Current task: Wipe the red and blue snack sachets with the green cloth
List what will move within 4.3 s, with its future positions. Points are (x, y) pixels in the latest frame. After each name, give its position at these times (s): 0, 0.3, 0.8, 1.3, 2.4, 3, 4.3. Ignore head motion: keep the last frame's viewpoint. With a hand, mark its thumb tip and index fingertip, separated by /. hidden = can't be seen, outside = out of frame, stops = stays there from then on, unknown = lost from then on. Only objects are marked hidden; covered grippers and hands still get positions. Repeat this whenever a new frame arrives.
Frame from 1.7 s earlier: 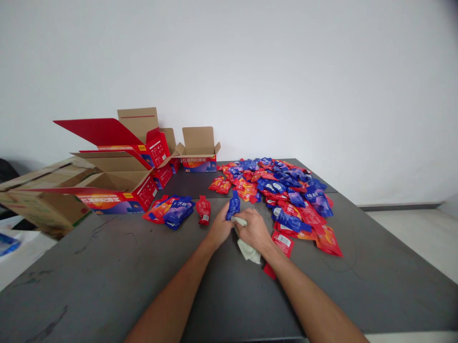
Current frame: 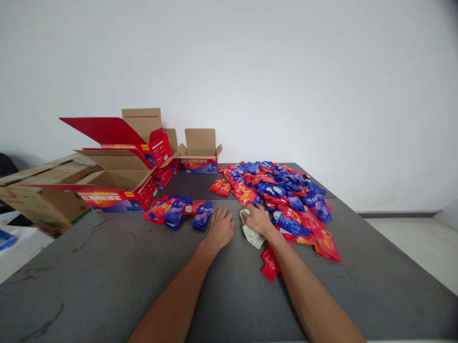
pale green cloth: (251, 233) (255, 248) (255, 249) (256, 255) (252, 249) (246, 234) (245, 246)
red snack sachet: (243, 196) (235, 204) (233, 209) (232, 214) (234, 217) (233, 214) (234, 223)
red snack sachet: (248, 192) (242, 200) (244, 205) stops
left hand: (232, 222)/(233, 213) (227, 220)/(231, 210) (235, 228)/(238, 223) (227, 225)/(237, 213) (235, 223)/(237, 217) (233, 209)/(235, 211) (240, 230)/(244, 211)
right hand: (244, 213)/(245, 211) (241, 226)/(241, 224) (245, 224)/(245, 223) (241, 235)/(239, 232) (245, 224)/(245, 222) (245, 212)/(242, 207) (237, 219)/(233, 216)

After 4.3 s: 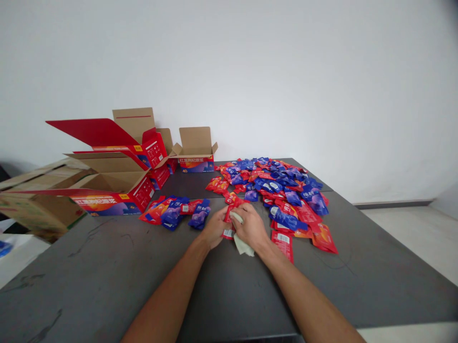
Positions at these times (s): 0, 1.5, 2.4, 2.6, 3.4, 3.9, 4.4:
red snack sachet: (230, 221) (229, 214) (223, 211) (223, 211) (227, 210) stops
left hand: (237, 227)/(240, 208) (228, 208)/(233, 200) (220, 205)/(222, 200) (221, 212)/(222, 201) (226, 203)/(232, 203) (226, 209)/(225, 195) (224, 204)/(229, 199)

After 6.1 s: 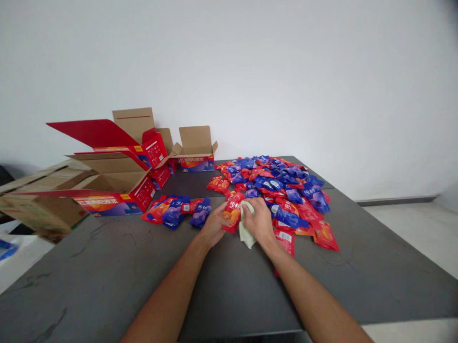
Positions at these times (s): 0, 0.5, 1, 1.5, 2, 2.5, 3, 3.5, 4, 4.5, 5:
pale green cloth: (246, 229) (242, 245) (241, 244) (241, 244) (247, 236) (247, 244) (245, 241) (240, 237) (240, 239) (242, 231) (244, 227)
blue snack sachet: (200, 213) (200, 213) (200, 213) (181, 220) stops
red snack sachet: (232, 212) (222, 209) (215, 206) (196, 204) (193, 210) stops
red snack sachet: (232, 195) (232, 195) (232, 195) (232, 195) (230, 200) (223, 205) (225, 209) (222, 209) (223, 210) (225, 215) (228, 220)
right hand: (245, 206)/(241, 201) (235, 217)/(232, 216) (234, 219)/(231, 219) (233, 218)/(231, 218) (237, 214)/(238, 214) (236, 219)/(233, 221) (237, 218)/(233, 216) (235, 213)/(232, 212) (235, 215)/(231, 211) (240, 210)/(236, 205) (244, 207)/(240, 202)

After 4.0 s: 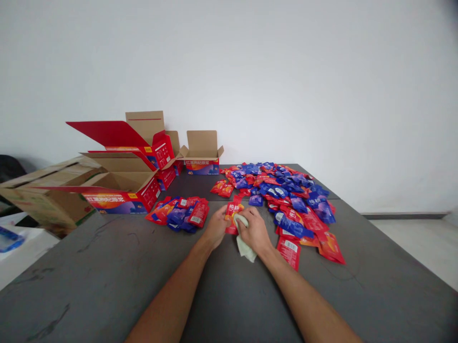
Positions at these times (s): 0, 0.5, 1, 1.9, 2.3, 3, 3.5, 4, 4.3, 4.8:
pale green cloth: (245, 245) (246, 238) (248, 234) (245, 248) (244, 251) (241, 246) (246, 246) (245, 249) (247, 241) (244, 254)
red snack sachet: (233, 215) (236, 220) (239, 225) (231, 215) (230, 215) (231, 213) (235, 215) (236, 216) (238, 223) (235, 210)
left hand: (238, 221)/(238, 206) (241, 229)/(245, 209) (241, 232)/(248, 212) (230, 225)/(235, 206) (233, 217)/(230, 208) (230, 210)/(231, 210) (237, 223)/(239, 203) (237, 229)/(242, 209) (238, 233)/(246, 210) (232, 216)/(239, 204)
right hand: (240, 220)/(236, 217) (246, 215)/(241, 210) (249, 213)/(245, 207) (239, 223)/(233, 218) (237, 225)/(230, 220) (235, 222)/(231, 217) (241, 220)/(236, 216) (239, 223)/(233, 220) (245, 217)/(240, 213) (236, 226)/(232, 223)

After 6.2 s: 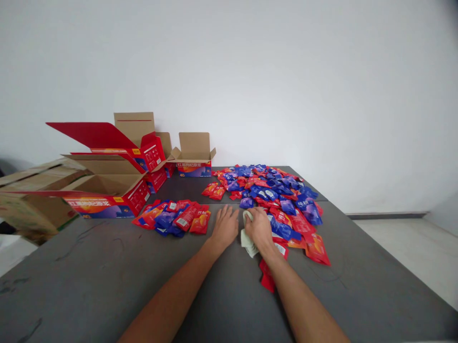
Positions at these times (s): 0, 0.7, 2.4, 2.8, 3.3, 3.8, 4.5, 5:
pale green cloth: (248, 240) (251, 237) (235, 246) (236, 254) (235, 247) (232, 255) (231, 246) (231, 249)
blue snack sachet: (248, 203) (244, 205) (222, 222) (222, 224) (225, 227) (217, 216) (217, 211) (217, 210)
left hand: (236, 221)/(239, 210) (247, 216)/(249, 209) (225, 221)/(227, 215) (225, 229)/(227, 210) (228, 231)/(232, 215) (220, 220)/(220, 212) (220, 215)/(219, 214) unknown
right hand: (249, 216)/(245, 213) (253, 214)/(251, 212) (230, 223)/(226, 218) (226, 229)/(220, 224) (230, 223)/(226, 219) (225, 228)/(220, 225) (225, 223)/(222, 219) (228, 224)/(223, 219)

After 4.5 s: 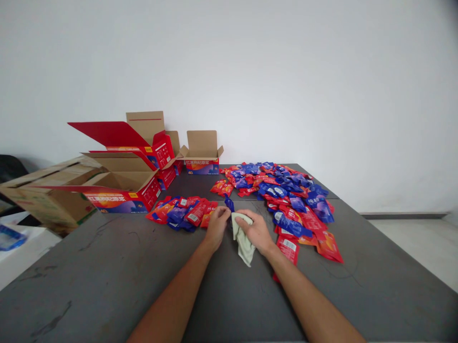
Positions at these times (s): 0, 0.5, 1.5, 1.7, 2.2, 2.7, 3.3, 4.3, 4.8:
pale green cloth: (243, 241) (243, 243) (240, 253) (239, 252) (235, 252) (226, 250) (241, 223) (251, 240) (249, 245)
red snack sachet: (196, 212) (196, 212) (196, 212) (196, 212) (185, 213) (176, 221) stops
blue snack sachet: (229, 207) (228, 206) (226, 204) (220, 209) (204, 216) (182, 235) (188, 230) stops
red snack sachet: (220, 187) (220, 187) (220, 187) (220, 187) (220, 187) (220, 187) (222, 186) (229, 212) (232, 216)
red snack sachet: (225, 190) (225, 190) (225, 190) (225, 190) (225, 190) (225, 190) (228, 188) (239, 213) (242, 215)
right hand: (237, 218)/(234, 215) (240, 219)/(235, 215) (232, 227)/(228, 225) (232, 226)/(228, 225) (227, 226)/(226, 226) (222, 224)/(220, 225) (237, 204)/(236, 204) (246, 215)/(244, 214) (244, 220)/(240, 218)

